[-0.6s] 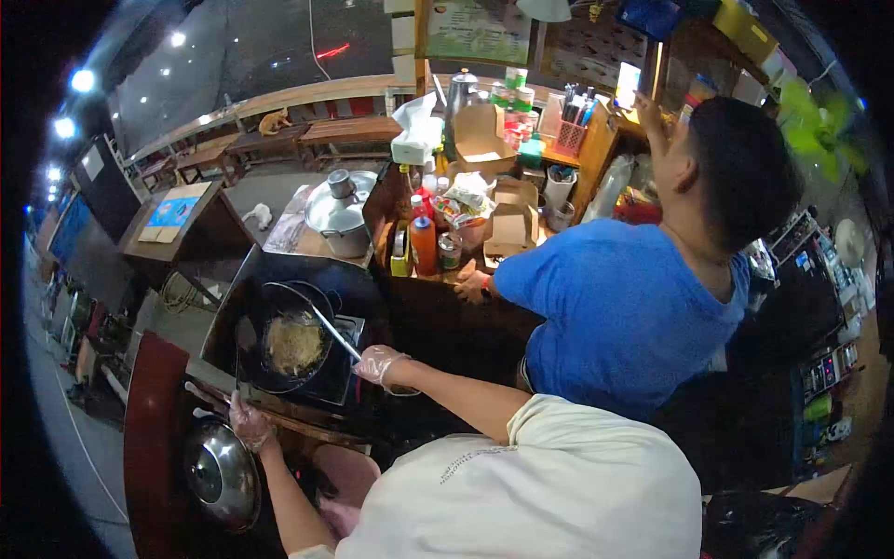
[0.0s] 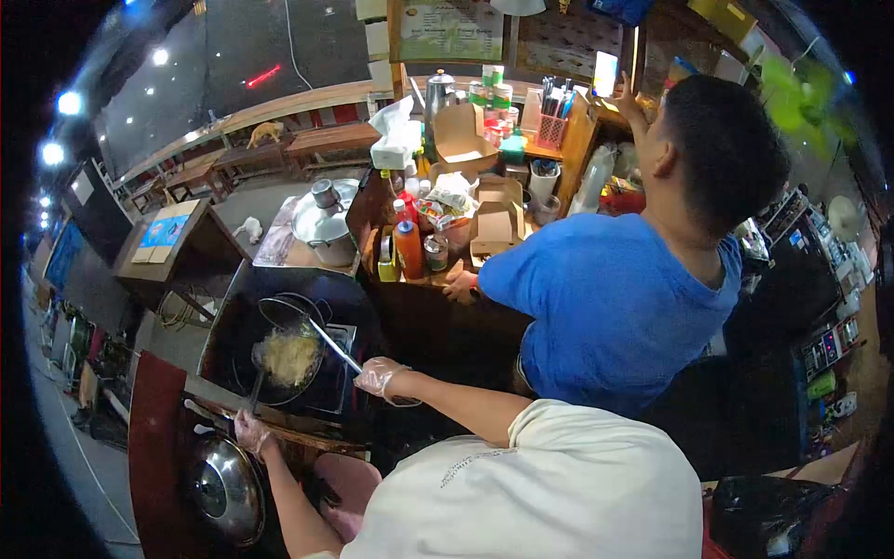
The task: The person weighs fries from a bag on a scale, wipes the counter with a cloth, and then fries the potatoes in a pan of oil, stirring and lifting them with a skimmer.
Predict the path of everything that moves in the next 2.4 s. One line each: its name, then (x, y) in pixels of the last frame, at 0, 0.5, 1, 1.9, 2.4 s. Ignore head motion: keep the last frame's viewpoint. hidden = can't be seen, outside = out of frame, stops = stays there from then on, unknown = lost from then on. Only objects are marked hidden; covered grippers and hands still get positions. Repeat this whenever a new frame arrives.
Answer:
dark long-handled cooking spoon: (257, 384) (270, 388) (274, 388) (267, 402) (271, 397)

